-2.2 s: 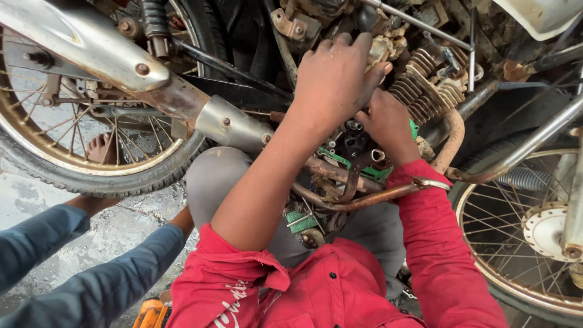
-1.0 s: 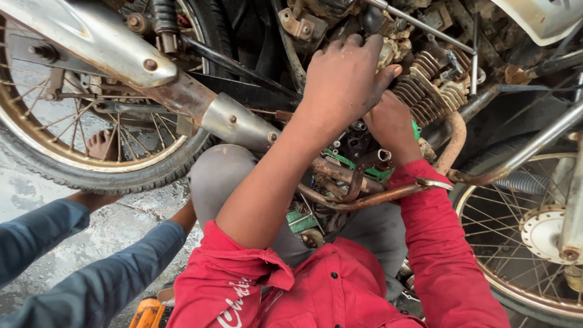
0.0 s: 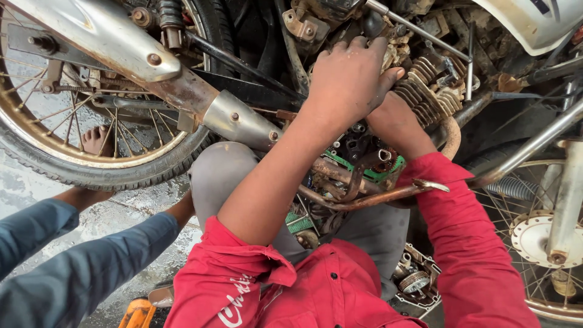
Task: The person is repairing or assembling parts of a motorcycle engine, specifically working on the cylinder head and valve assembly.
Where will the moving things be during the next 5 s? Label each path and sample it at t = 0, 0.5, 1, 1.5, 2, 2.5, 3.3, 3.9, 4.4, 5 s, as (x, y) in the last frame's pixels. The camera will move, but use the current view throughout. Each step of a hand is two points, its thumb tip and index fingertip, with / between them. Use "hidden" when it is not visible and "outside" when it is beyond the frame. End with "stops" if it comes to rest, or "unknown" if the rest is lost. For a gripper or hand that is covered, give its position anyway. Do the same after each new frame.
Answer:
right hand: (365, 110)/(360, 104) (366, 107)/(361, 98) (350, 104)/(354, 94) (361, 108)/(355, 96) (354, 105)/(354, 94) (355, 104)/(360, 94) (354, 102)/(361, 93) (352, 102)/(352, 83) stops

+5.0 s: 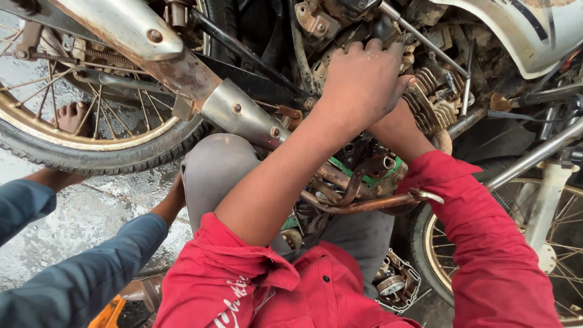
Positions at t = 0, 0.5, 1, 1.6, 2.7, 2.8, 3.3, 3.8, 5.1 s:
right hand: (357, 105)/(358, 87) (357, 108)/(364, 92) (349, 110)/(356, 82) (356, 111)/(355, 89) (358, 110)/(366, 93) (358, 108)/(366, 88) (354, 106)/(360, 82) (357, 106)/(357, 85) (352, 104)/(365, 76)

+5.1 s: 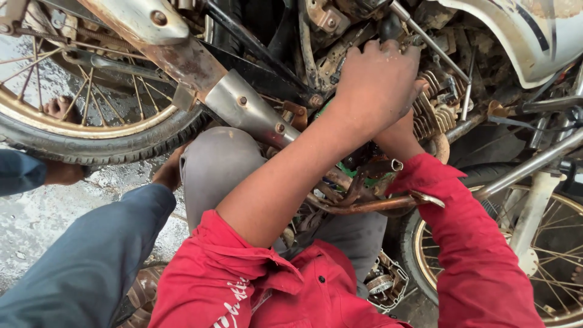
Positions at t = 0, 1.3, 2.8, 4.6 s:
left hand: (422, 88)/(402, 63) (424, 88)/(404, 65) (423, 86)/(404, 61) (453, 131)/(431, 123)
right hand: (358, 108)/(373, 80) (365, 110)/(367, 90) (361, 108)/(371, 90) (315, 210)/(319, 209)

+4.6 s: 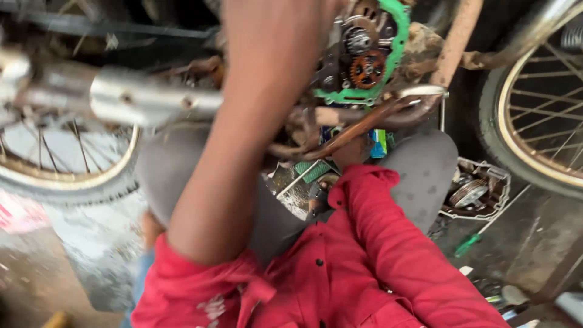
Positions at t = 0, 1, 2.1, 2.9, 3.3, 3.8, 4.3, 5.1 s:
grey-brown cloth rag: hidden (407, 230) (184, 258) outside outside outside outside outside
left hand: outside/(307, 7) (329, 149)/(329, 141) outside outside (307, 256)/(312, 230) (140, 56)/outside (239, 22)/outside (241, 24)/outside
right hand: (328, 151)/(333, 148) (441, 306)/(394, 256) (242, 270)/(233, 231) unknown

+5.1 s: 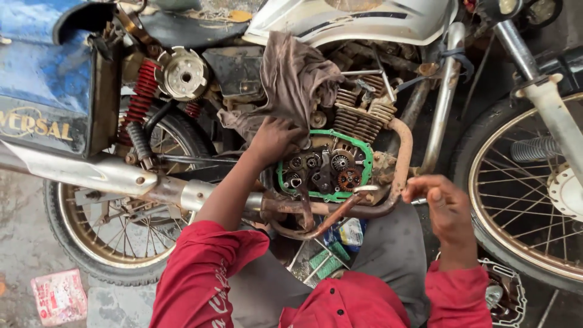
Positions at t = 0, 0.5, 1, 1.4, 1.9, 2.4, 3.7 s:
grey-brown cloth rag: (290, 84) (289, 82) (291, 82) (291, 79) (292, 83) (291, 88) (239, 115)
left hand: (295, 149)/(302, 132) (298, 139)/(300, 124) (298, 144)/(300, 129) (298, 134)/(297, 122) (300, 133)/(295, 127) (300, 140)/(298, 124) (254, 166)/(250, 148)
right hand: (434, 193)/(412, 183) (413, 198)/(396, 190) (398, 198)/(383, 194) (400, 199)/(385, 194) (402, 197)/(386, 192) (392, 197)/(379, 193) (388, 197)/(376, 199)

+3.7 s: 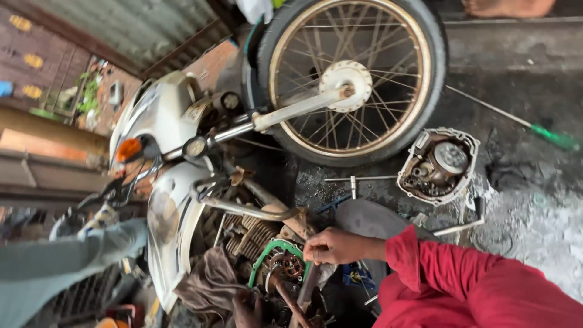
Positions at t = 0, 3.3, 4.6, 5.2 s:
grey-brown cloth rag: (211, 284) (192, 180) (187, 197) (185, 194)
green-handled screwdriver: hidden hidden (198, 206) (182, 218)
left hand: (259, 294)/(242, 289) (237, 198)/(223, 198) (227, 211)/(215, 210) (222, 210)/(215, 208)

